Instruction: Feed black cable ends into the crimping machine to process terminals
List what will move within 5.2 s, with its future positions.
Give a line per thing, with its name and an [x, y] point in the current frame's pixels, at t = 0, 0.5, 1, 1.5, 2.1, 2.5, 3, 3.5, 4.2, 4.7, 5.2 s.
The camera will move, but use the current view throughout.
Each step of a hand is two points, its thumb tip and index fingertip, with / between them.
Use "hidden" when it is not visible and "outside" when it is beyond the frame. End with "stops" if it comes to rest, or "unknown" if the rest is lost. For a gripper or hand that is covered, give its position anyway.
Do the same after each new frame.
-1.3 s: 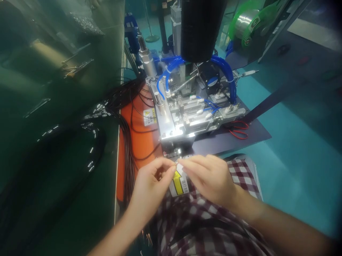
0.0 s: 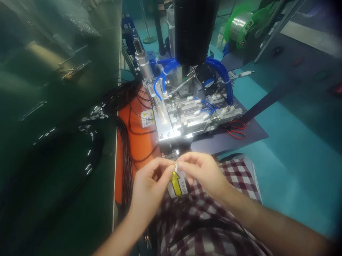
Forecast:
left hand: [175, 167]/[175, 168] [176, 167]/[175, 170] [173, 165]/[172, 167] [171, 164]/[170, 169] [171, 162]/[169, 165] [175, 160]/[173, 167] [174, 163]/[173, 165] [171, 162]/[171, 164] stops
right hand: [175, 164]/[176, 167] [174, 163]/[176, 166] [173, 163]/[176, 167] [175, 166]/[176, 169] [174, 162]/[176, 167] [177, 157]/[179, 162] [176, 156]/[179, 166] [173, 164]/[177, 172] [181, 170]/[173, 161] [184, 165]/[177, 160] [181, 170]/[174, 159]

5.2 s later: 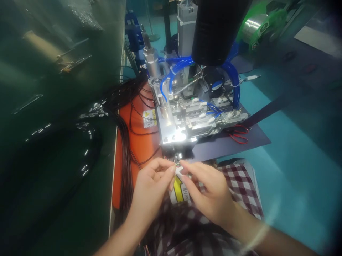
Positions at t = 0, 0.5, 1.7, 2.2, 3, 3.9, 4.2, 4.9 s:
left hand: [177, 166]/[175, 171] [177, 166]/[175, 171] [178, 171]/[172, 167] [179, 170]/[174, 176] [177, 170]/[173, 177] [179, 171]/[177, 175] [179, 171]/[179, 173] [180, 174]/[176, 171]
right hand: [186, 176]/[180, 164] [190, 174]/[182, 166] [178, 168]/[181, 173] [179, 164]/[179, 169] [177, 169]/[180, 173] [184, 171]/[183, 178] [185, 169]/[184, 174] [181, 169]/[183, 172]

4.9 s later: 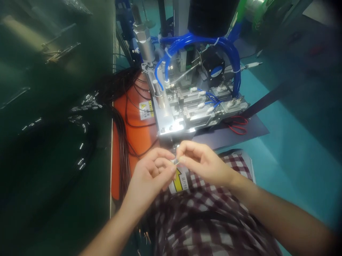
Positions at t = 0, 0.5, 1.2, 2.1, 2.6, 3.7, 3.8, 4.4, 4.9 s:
black cable with stripped wire ends: [175, 162] [176, 160] [174, 159] [174, 158] [174, 157] [181, 144] [180, 145] [180, 144] [178, 147]
left hand: [177, 165]/[174, 162] [176, 162]/[174, 166] [175, 159]/[172, 166] [174, 158]/[171, 167] [175, 156]/[171, 163] [181, 143]/[179, 150] [180, 143]/[178, 149] [181, 145]/[177, 145] [169, 154]/[176, 149]
right hand: [179, 159]/[181, 162] [180, 157]/[180, 161] [178, 157]/[178, 162] [175, 156]/[176, 161] [179, 155]/[179, 159] [184, 147]/[186, 152] stops

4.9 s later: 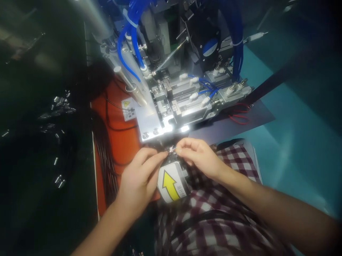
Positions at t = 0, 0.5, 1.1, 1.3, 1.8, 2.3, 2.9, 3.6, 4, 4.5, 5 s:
right hand: [175, 150]/[180, 155] [175, 150]/[179, 153] [174, 149]/[178, 153] [174, 149]/[178, 153] [174, 150]/[178, 153] [174, 149]/[176, 152] [176, 146]/[178, 152] [173, 146]/[173, 150] [181, 147]/[178, 147] [175, 147]/[175, 152] [175, 147]/[175, 152]

